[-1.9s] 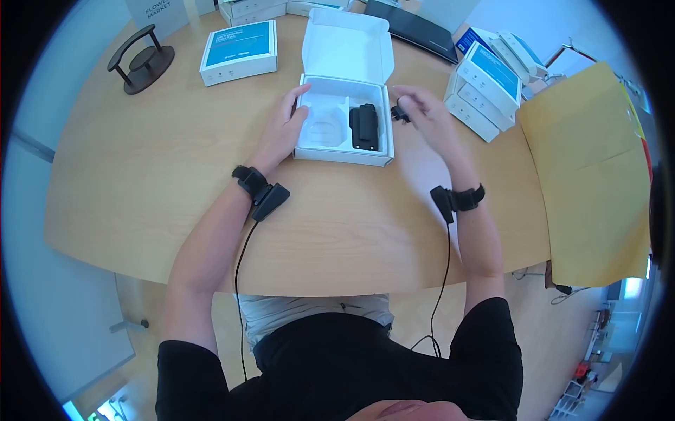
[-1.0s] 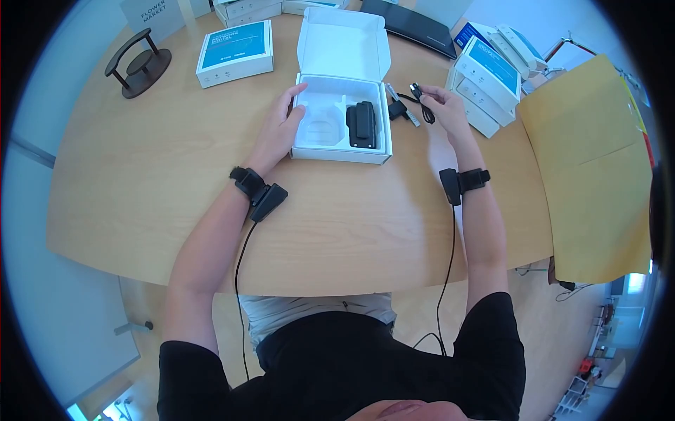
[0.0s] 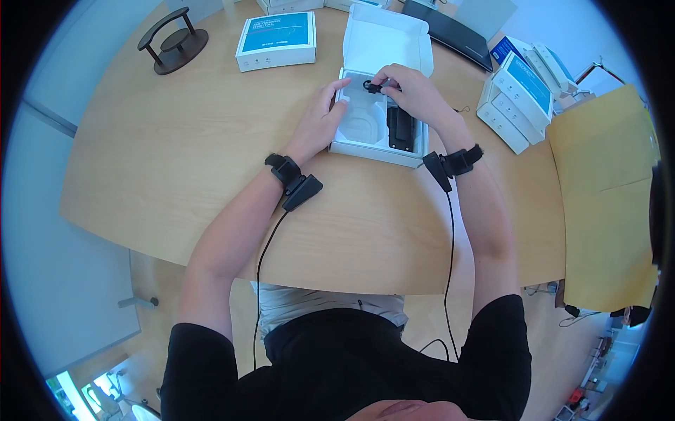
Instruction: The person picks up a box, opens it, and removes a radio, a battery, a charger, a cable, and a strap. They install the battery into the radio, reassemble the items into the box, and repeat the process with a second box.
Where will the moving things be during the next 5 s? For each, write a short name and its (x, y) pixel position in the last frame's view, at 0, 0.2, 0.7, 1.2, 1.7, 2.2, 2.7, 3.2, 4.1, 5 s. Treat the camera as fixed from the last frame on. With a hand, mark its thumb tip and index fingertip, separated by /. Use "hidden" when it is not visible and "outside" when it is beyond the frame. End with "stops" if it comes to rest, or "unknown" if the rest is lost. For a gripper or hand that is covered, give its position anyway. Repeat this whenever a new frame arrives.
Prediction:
black wrist strap: hidden hidden (441, 103) (452, 81) (386, 91) stops
antenna in clear wrapper: (442, 114) (442, 114) (442, 114) (442, 114) (442, 111) (442, 107) (422, 80) (376, 91) stops
black charger plug: (434, 117) (434, 117) (434, 117) (434, 117) (434, 117) (434, 117) (434, 117) (434, 117) (363, 111) (360, 133)
right hand: (386, 89)/(379, 83) (392, 87)/(385, 82) (450, 107)/(450, 98) (465, 82)/(467, 82) (406, 77)/(409, 74) (447, 116)/(454, 115) (434, 92)/(436, 88) (444, 109)/(438, 98) (361, 118)/(363, 106) (404, 102)/(400, 99)

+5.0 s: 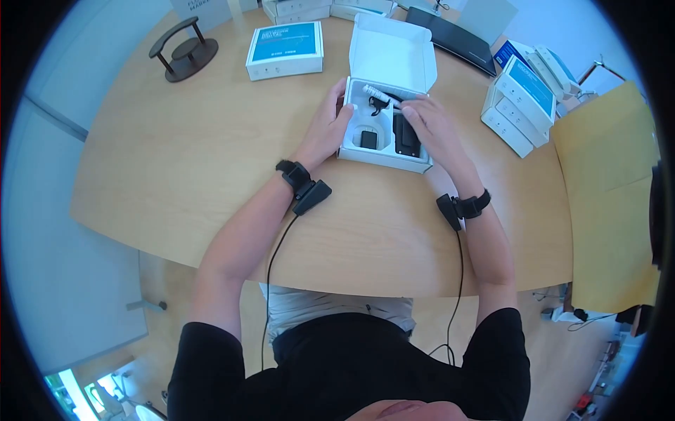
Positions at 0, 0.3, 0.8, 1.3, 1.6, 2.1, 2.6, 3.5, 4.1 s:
white and teal cardboard box: (386, 120) (389, 120) (386, 117) (386, 118) (388, 120) (388, 128) (386, 131) (400, 129) (384, 113)
left hand: (352, 105)/(346, 81) (351, 104)/(343, 84) (345, 56)/(352, 64) (352, 67)/(354, 53) (349, 90)/(352, 69) (352, 96)/(348, 85) (358, 107)/(355, 89) (368, 143)/(376, 98) (362, 114)/(352, 86)
right hand: (409, 109)/(406, 106) (442, 89)/(431, 85) (445, 77)/(427, 79) (436, 85)/(426, 77) (435, 108)/(430, 89) (435, 109)/(426, 100) (429, 111)/(420, 105) (442, 107)/(419, 110) (428, 115)/(426, 91)

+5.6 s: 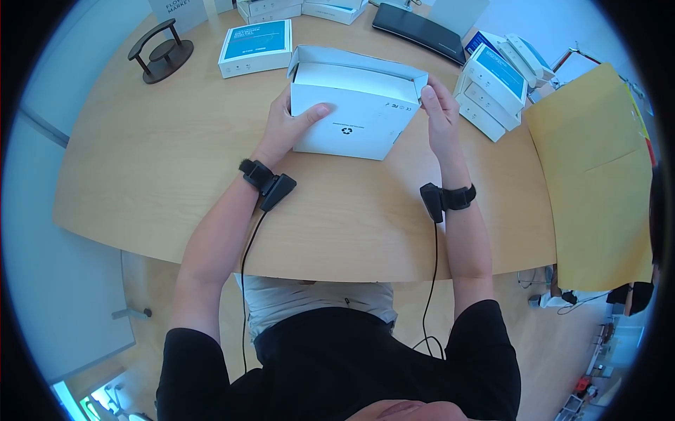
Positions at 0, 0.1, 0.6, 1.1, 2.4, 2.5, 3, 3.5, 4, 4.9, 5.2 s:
white and teal cardboard box: (354, 105) (354, 105) (347, 109) (345, 108) (346, 103) (346, 103) (345, 104) (345, 107) (344, 109) (484, 51) (511, 65)
right hand: (425, 88)/(411, 75) (424, 90)/(409, 75) (396, 100)/(402, 79) (396, 100)/(404, 77) (399, 98)/(407, 71) (399, 98)/(407, 71) (399, 99)/(405, 74) (399, 96)/(402, 79) (409, 86)/(403, 70) (525, 77)/(517, 69) (541, 78)/(534, 79)

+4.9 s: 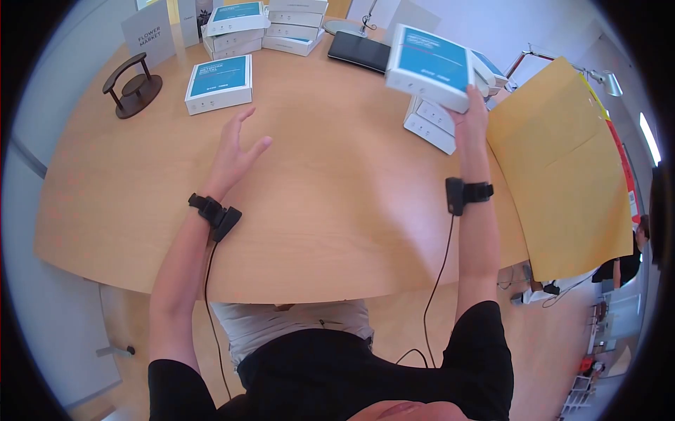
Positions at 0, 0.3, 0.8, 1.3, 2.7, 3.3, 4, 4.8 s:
white and teal cardboard box: (430, 68) (460, 79) (454, 86) stops
white and teal cardboard box: (219, 83) (219, 83) (219, 83) (219, 83) (327, 136) (330, 127) (331, 138) (315, 156)
left hand: (268, 140)/(253, 109) (261, 141)/(245, 118) (248, 133)/(229, 110) (224, 114)/(209, 84) (298, 166)/(316, 129) (303, 152)/(319, 125) (305, 163)/(313, 131) (306, 82)/(293, 68)
right hand: (469, 87)/(462, 81) (489, 85)/(483, 87) (488, 84)/(472, 86) (375, 118)/(361, 134) (374, 120)/(371, 113) (374, 120)/(372, 114) (382, 118)/(362, 121) (363, 133)/(357, 124)

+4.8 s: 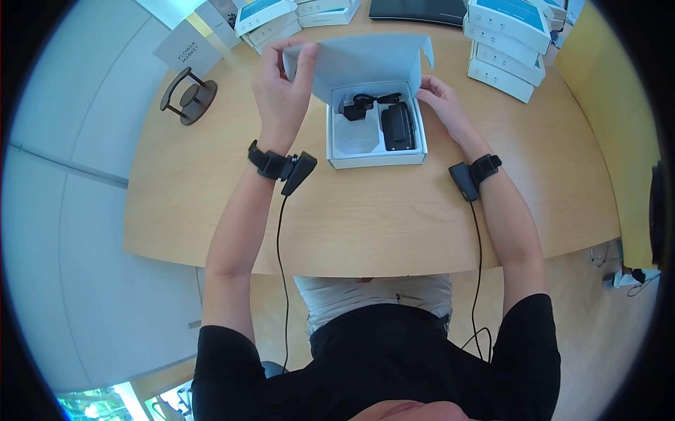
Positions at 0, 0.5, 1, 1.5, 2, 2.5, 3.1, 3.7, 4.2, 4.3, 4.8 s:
coiled black cable: (374, 100) (374, 100) (374, 100) (364, 100) (360, 88) (436, 82) (367, 84) stops
black wrist strap: hidden hidden hidden hidden (378, 99) (378, 99) (366, 100) (355, 90) (411, 36) (419, 44) (412, 94)
left hand: (314, 51)/(301, 43) (332, 73)/(320, 42) (334, 105)/(324, 77) stops
right hand: (416, 89)/(409, 80) (415, 84)/(412, 69) (412, 83)/(405, 68) (374, 93)/(383, 100) (389, 76)/(388, 86) (456, 66)/(458, 79) (377, 93)/(386, 100) (392, 61)/(395, 76) (475, 20)/(459, 30) (470, 34)/(467, 47) (440, 82)/(461, 102)

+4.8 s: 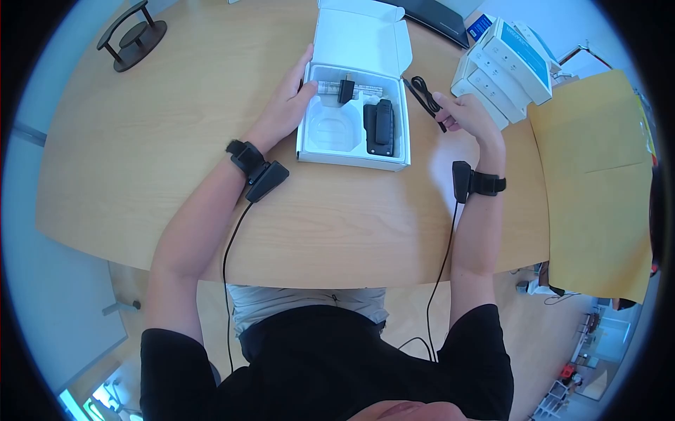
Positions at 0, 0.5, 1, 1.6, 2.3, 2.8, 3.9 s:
black charger plug: (346, 91) (346, 91) (346, 91) (344, 92) (350, 83) (432, 85) (424, 97)
right hand: (434, 94)/(443, 117) (410, 95)/(412, 107) (422, 66)/(406, 68) (356, 97)/(349, 83) (364, 86)/(359, 74) (445, 67)/(433, 76) (363, 92)/(366, 96)

